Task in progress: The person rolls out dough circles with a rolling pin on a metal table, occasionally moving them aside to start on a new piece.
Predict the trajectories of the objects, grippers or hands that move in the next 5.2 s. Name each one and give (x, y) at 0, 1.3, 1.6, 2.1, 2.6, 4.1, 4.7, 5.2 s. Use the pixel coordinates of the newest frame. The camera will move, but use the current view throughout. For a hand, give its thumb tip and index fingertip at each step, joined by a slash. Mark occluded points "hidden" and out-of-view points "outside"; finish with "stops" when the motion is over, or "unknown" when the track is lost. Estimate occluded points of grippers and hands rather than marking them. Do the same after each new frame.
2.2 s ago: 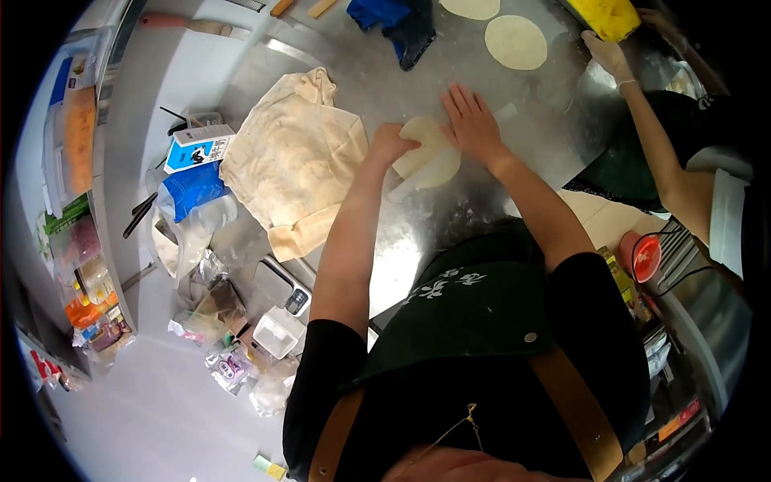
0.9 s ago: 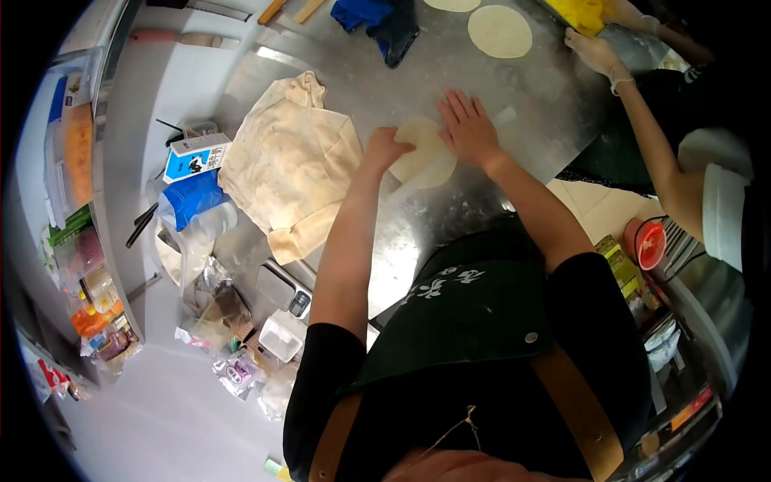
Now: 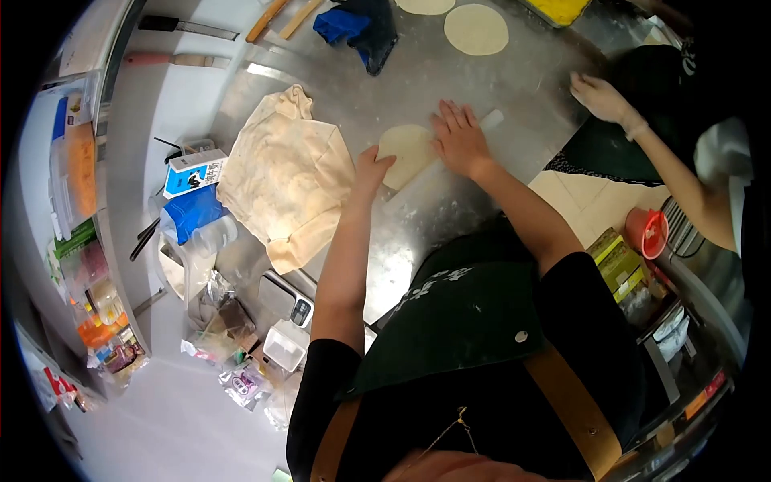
white rolling pin: (443, 161) (521, 137) (521, 134) (522, 129) (518, 95) (478, 152) (435, 160) (448, 170)
flat dough circle: (407, 157) (425, 151) (429, 131) (433, 111) (432, 95) (423, 142) (406, 162) (411, 164)
left hand: (394, 158)/(391, 151) (408, 153)/(406, 148) (406, 124)/(405, 123) (416, 93)/(416, 94) (425, 82)/(419, 78) (413, 140)/(407, 137) (385, 163)/(385, 158) (403, 164)/(393, 158)
right hand: (434, 140)/(437, 116) (517, 147)/(523, 150) (519, 145)/(523, 154) (522, 144)/(525, 152) (538, 120)/(542, 108) (496, 146)/(481, 133) (426, 137)/(417, 116) (458, 158)/(442, 137)

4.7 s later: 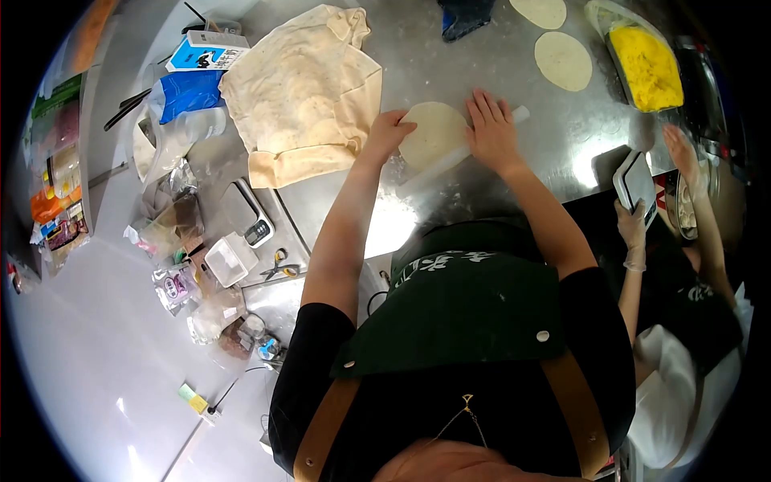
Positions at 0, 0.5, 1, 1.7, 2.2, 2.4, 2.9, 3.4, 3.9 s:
white rolling pin: (465, 151) (471, 166) (466, 157) (448, 157) (485, 169) (452, 157) (441, 142) (495, 199) (509, 198)
flat dough circle: (434, 136) (437, 141) (430, 138) (427, 138) (431, 141) (428, 138) (426, 138) (431, 141) (506, 85)
left hand: (414, 127)/(415, 122) (431, 138)/(423, 126) (410, 149)/(406, 136) (418, 133)/(416, 124) (412, 147)/(407, 136) (409, 144)/(407, 135) (406, 135)/(409, 128) (428, 145)/(421, 149) (495, 70)/(484, 62)
right hand: (468, 126)/(470, 102) (486, 160)/(482, 135) (481, 160)/(478, 142) (456, 131)/(460, 104) (500, 176)/(500, 159) (466, 146)/(465, 126) (443, 106)/(448, 79) (513, 207)/(517, 194) (521, 215)/(533, 208)

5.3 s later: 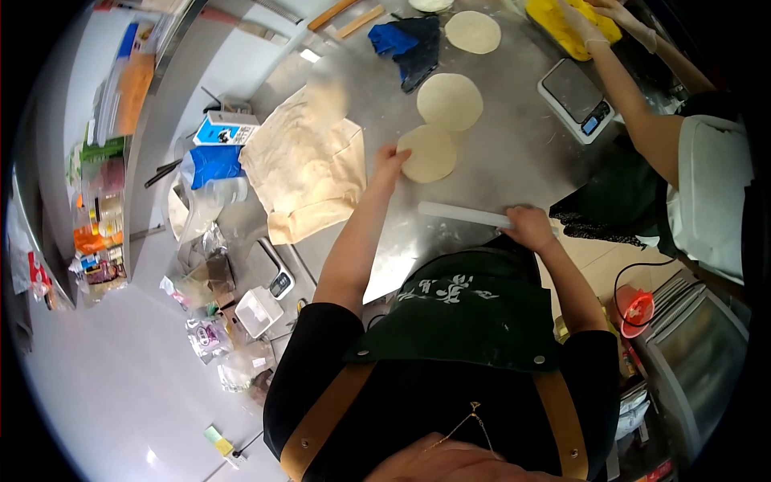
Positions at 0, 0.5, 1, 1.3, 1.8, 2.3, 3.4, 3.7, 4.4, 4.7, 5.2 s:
white rolling pin: (484, 218) (486, 198) (497, 196) (491, 199) (492, 199) (492, 197) stops
flat dough circle: (428, 153) (417, 181) (422, 228) stops
left hand: (409, 149)/(407, 150) (406, 189)/(408, 181) (402, 219)/(405, 215) (400, 215)/(400, 217) stops
right hand: (502, 231)/(512, 219) (492, 220)/(510, 212) (496, 217)/(519, 213) (490, 219)/(510, 213) stops

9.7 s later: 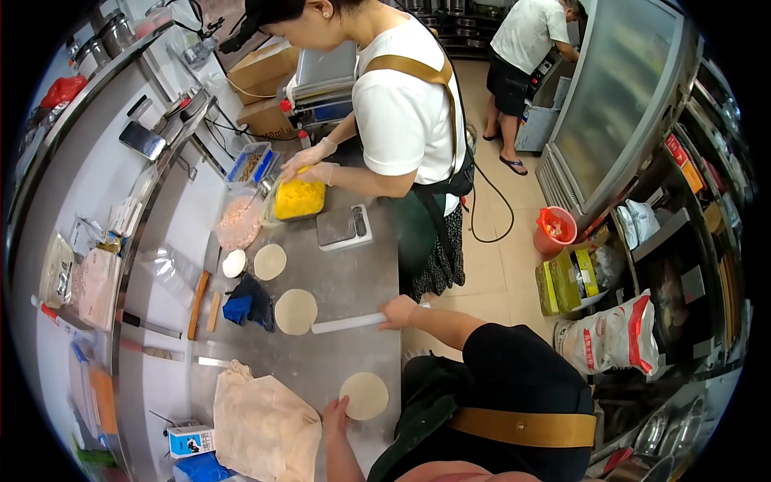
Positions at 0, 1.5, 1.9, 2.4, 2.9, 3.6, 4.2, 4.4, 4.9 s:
white rolling pin: (369, 319) (370, 320) (372, 336) (357, 363) (346, 368) (343, 368) (343, 378) (346, 384) (328, 378)
flat dough circle: (363, 395) (337, 375) (337, 380) (329, 373) (331, 375) (330, 374) (331, 382) stops
left hand: (345, 397)/(347, 398) (327, 383)/(327, 379) (326, 386)/(326, 383) (324, 381)/(323, 377) (318, 381)/(317, 379) (324, 377)/(322, 374) (324, 395)/(321, 393) (320, 392)/(318, 391) (323, 382)/(319, 380)
right hand: (380, 329)/(387, 314) (380, 330)/(388, 316) (389, 340)/(393, 327) (365, 352)/(354, 351) (335, 353)/(327, 339) (334, 357)/(321, 340) (342, 368)/(330, 359) (333, 363)/(323, 351) (317, 360)/(304, 344)

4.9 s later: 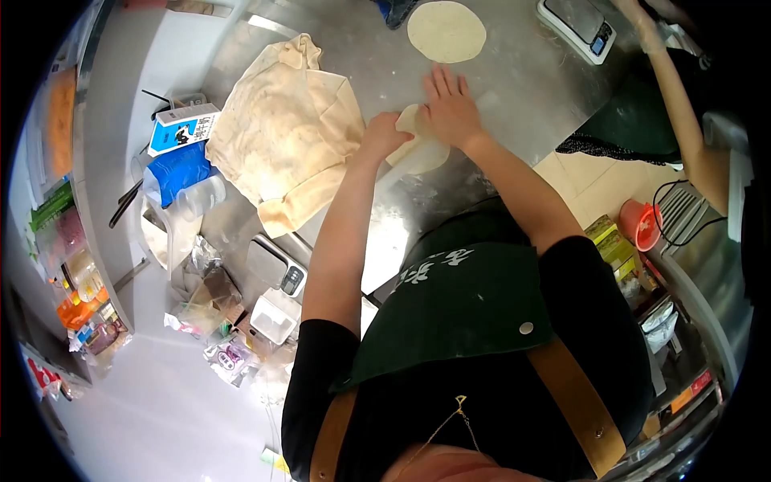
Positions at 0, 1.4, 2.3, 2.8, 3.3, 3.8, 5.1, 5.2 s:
white rolling pin: (424, 137) (439, 151) (447, 166) (432, 158) (465, 178) (449, 154) (450, 170) (454, 174)
flat dough circle: (417, 140) (415, 145) (418, 149) (417, 148) (429, 155) (419, 148) (425, 152) (426, 153)
left hand: (412, 136)/(406, 127) (405, 139)/(404, 133) (402, 152)/(399, 141) (408, 139)/(405, 129) (419, 156)/(413, 146) (403, 151)/(400, 142) (406, 151)/(406, 143) (406, 146)/(405, 137)
right hand: (429, 108)/(430, 78) (431, 115)/(434, 87) (451, 138)/(452, 113) (442, 123)/(444, 94) (483, 179)/(475, 161) (445, 133)/(448, 107) (453, 141)/(455, 117) (461, 148)/(460, 121)

